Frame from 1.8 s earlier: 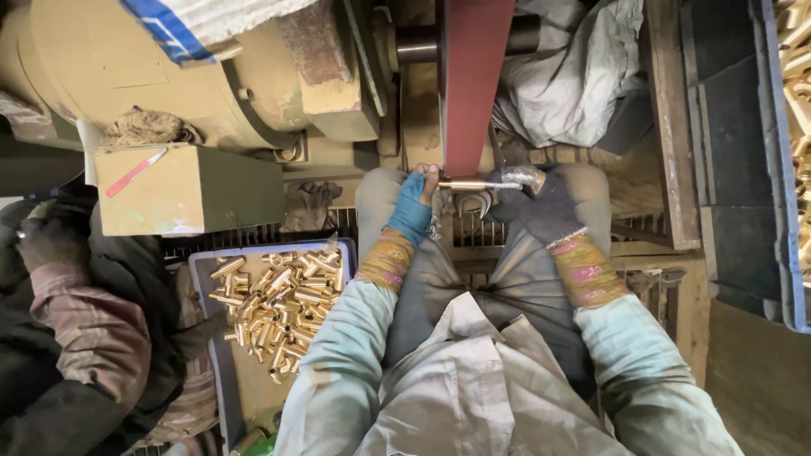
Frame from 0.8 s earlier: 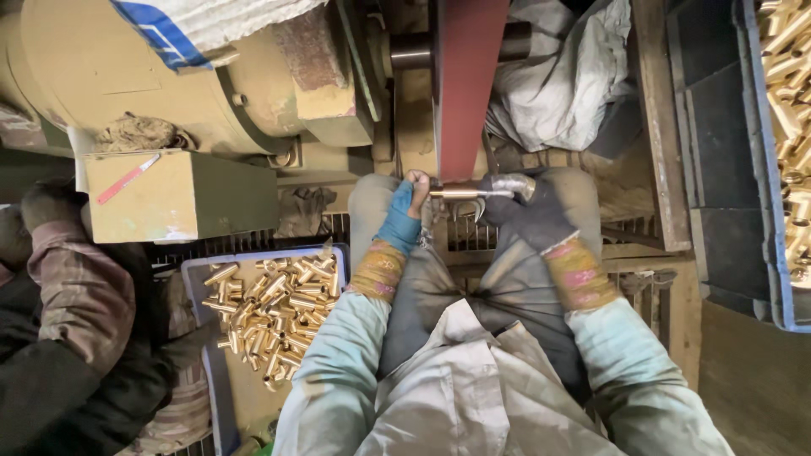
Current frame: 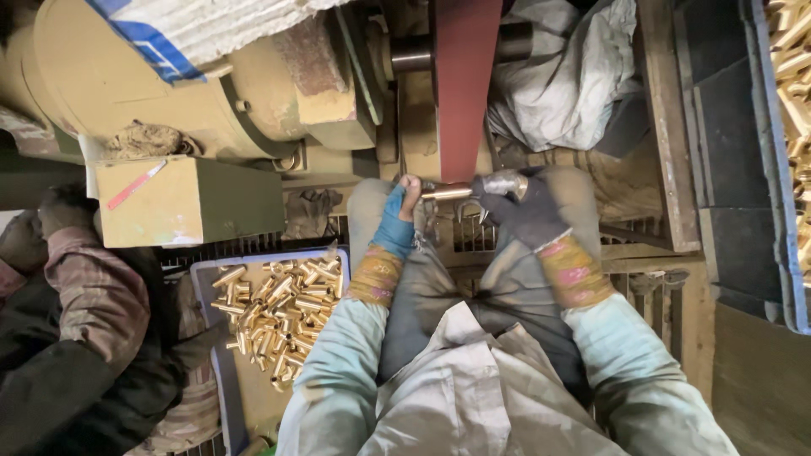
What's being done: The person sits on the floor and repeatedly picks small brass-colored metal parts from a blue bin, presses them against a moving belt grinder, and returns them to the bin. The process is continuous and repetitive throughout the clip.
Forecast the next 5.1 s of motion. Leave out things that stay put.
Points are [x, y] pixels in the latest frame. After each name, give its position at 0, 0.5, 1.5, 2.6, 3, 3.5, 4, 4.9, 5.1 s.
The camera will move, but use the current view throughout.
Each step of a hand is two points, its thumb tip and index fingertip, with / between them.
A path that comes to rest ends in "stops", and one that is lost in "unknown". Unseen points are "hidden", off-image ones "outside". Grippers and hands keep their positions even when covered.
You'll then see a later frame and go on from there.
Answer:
brass tee fitting: hidden hidden hidden hidden hidden [495, 302] [478, 275] [474, 193] [473, 194]
left hand: [416, 180]/[423, 189] [426, 175]/[429, 179] [285, 281]/[279, 283] [350, 219]/[334, 211] [370, 211]/[364, 201] [467, 273]/[472, 264] [453, 264]/[452, 258] [444, 180]/[444, 189] [443, 181]/[441, 190]
right hand: [483, 197]/[478, 187] [488, 179]/[484, 185] [487, 271]/[491, 251] [770, 241]/[785, 247] outside [512, 302]/[510, 285] [488, 306]/[498, 265] [515, 198]/[509, 186] [514, 197]/[507, 187]

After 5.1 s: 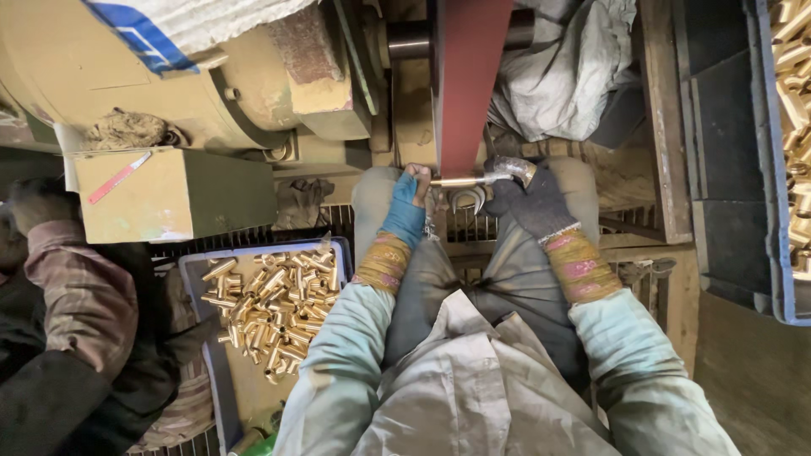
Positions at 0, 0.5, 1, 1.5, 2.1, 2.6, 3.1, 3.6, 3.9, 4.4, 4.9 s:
brass tee fitting: [457, 182] [460, 187] [460, 184] [450, 176] [450, 179] [445, 179] [446, 180] [450, 207] [471, 241] [462, 180] [458, 180]
left hand: [428, 170]/[427, 180] [428, 170]/[427, 177] [429, 166]/[431, 176] [420, 166]/[423, 173] [418, 166]/[419, 173] [418, 172]/[418, 178] [415, 171]/[415, 178] [413, 193]/[419, 193] [436, 231]/[432, 223] [429, 166]/[429, 173] [425, 164]/[425, 169]
right hand: [497, 184]/[491, 174] [500, 176]/[493, 179] [501, 170]/[496, 180] [487, 178]/[481, 167] [484, 154]/[480, 171] [480, 174]/[478, 161] [475, 162]/[472, 167] [495, 207]/[485, 195] [522, 258]/[523, 237] [498, 186]/[491, 173] [490, 172]/[485, 173]

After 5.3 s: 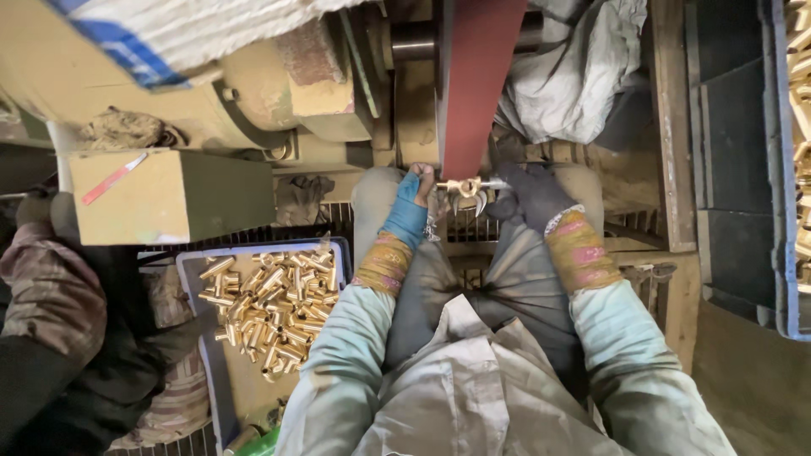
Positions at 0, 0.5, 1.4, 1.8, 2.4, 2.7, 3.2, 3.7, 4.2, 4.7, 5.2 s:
brass tee fitting: hidden hidden hidden hidden hidden hidden hidden hidden [801, 209] [483, 294] [477, 265]
left hand: [430, 167]/[432, 174] [427, 171]/[430, 182] [417, 170]/[419, 178] [429, 176]/[430, 174] [296, 250]/[286, 243] [284, 262]/[273, 260] [334, 233]/[334, 214] [345, 223]/[332, 219] [366, 207]/[368, 199] [460, 268]/[462, 263] [451, 248]/[451, 248]
right hand: [502, 185]/[494, 184] [490, 190]/[486, 181] [483, 183]/[480, 173] [481, 179]/[480, 185] [499, 274]/[500, 250] [528, 259]/[530, 232] [705, 256]/[725, 242] [761, 223]/[767, 218] [810, 232]/outside [511, 297]/[501, 274] [501, 284]/[507, 257]

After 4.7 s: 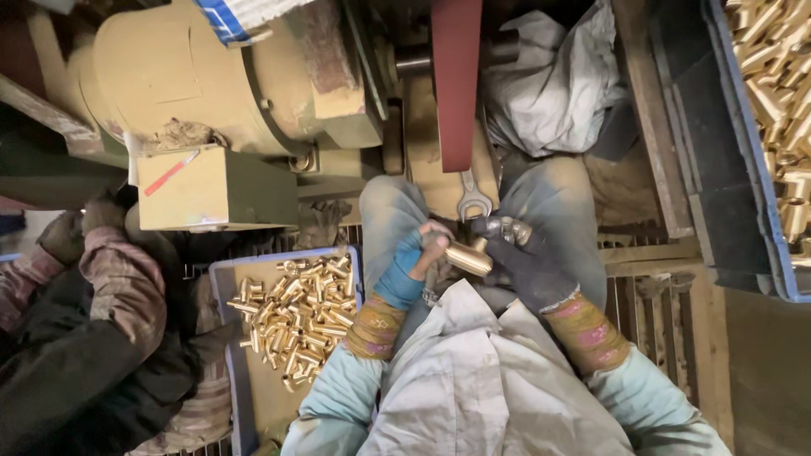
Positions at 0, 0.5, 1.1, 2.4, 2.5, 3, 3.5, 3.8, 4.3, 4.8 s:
brass tee fitting: [469, 258] [464, 239] [455, 216] [454, 190] [455, 189] [448, 182] stops
left hand: [448, 239]/[450, 237] [441, 228]/[441, 229] [434, 212]/[433, 213] [429, 180]/[428, 188] [429, 181]/[429, 188] [419, 177]/[422, 186] [418, 180]/[420, 187] [418, 178]/[421, 187] [415, 177]/[416, 185] [415, 184]/[416, 192]
right hand: [491, 253]/[481, 235] [485, 250]/[489, 228] [496, 232]/[494, 204] [486, 166]/[480, 179] [487, 165]/[481, 178] [476, 182]/[472, 173] [474, 170]/[471, 179] [473, 160]/[470, 176] [469, 177]/[469, 167] [465, 160]/[467, 170]

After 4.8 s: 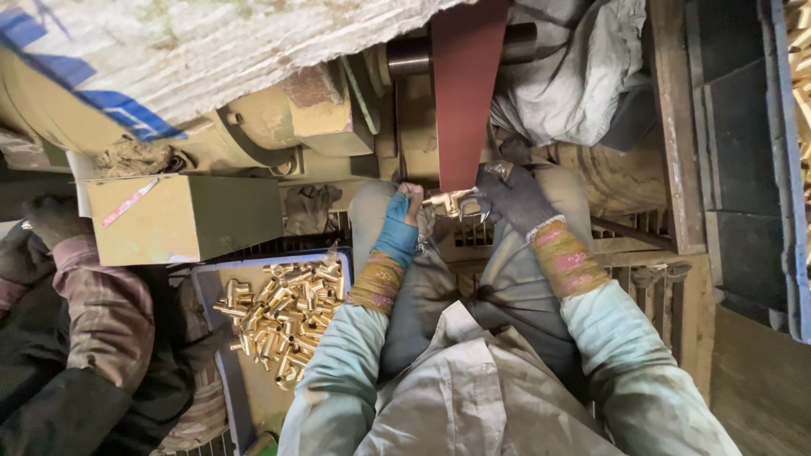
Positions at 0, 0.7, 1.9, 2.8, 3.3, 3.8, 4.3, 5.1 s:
brass tee fitting: [449, 199] [462, 245] [464, 201] [459, 199] [453, 200] [451, 230] hidden hidden
left hand: [418, 191]/[418, 199] [431, 234]/[429, 231] [429, 185]/[432, 193] [424, 186]/[428, 196] [417, 187]/[424, 194] [434, 216]/[429, 207] [299, 296]/[297, 292] [337, 240]/[333, 224]
right hand: [476, 178]/[477, 187] [508, 268]/[502, 252] [499, 185]/[493, 198] [488, 191]/[485, 199] [478, 199]/[478, 197] [470, 251]/[471, 233] [490, 282]/[489, 260] [684, 235]/[698, 219]

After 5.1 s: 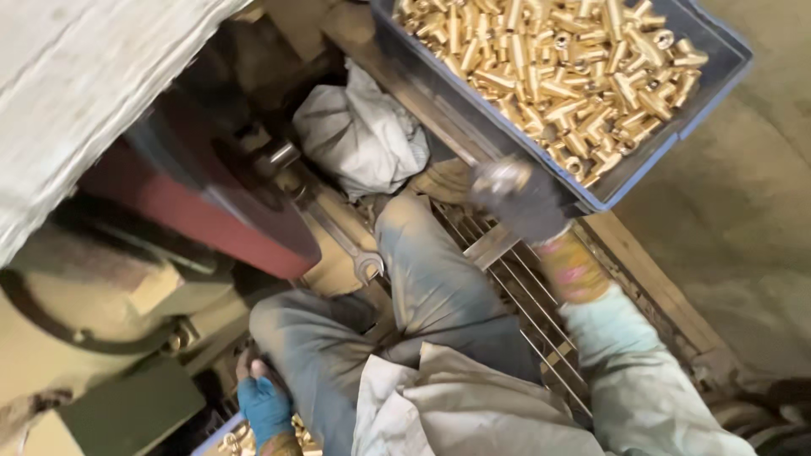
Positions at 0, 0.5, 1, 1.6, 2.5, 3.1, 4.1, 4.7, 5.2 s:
brass tee fitting: hidden hidden hidden [363, 320] [350, 282] [341, 264] [342, 264] [337, 269] [333, 270]
left hand: [256, 365]/[249, 353] [281, 350]/[260, 357] [268, 336]/[259, 333] [338, 324]/[342, 318] [324, 293]/[328, 291] [321, 271]/[324, 276] [317, 269]/[324, 271] [314, 274]/[318, 279] [309, 273]/[316, 278]
right hand: [475, 195]/[480, 177] [546, 132]/[554, 131] [587, 109]/[607, 105] [383, 313]/[374, 303] [383, 274]/[369, 261] [358, 251]/[353, 245] [357, 241]/[361, 248] [349, 250]/[348, 251] [338, 240]/[343, 250]

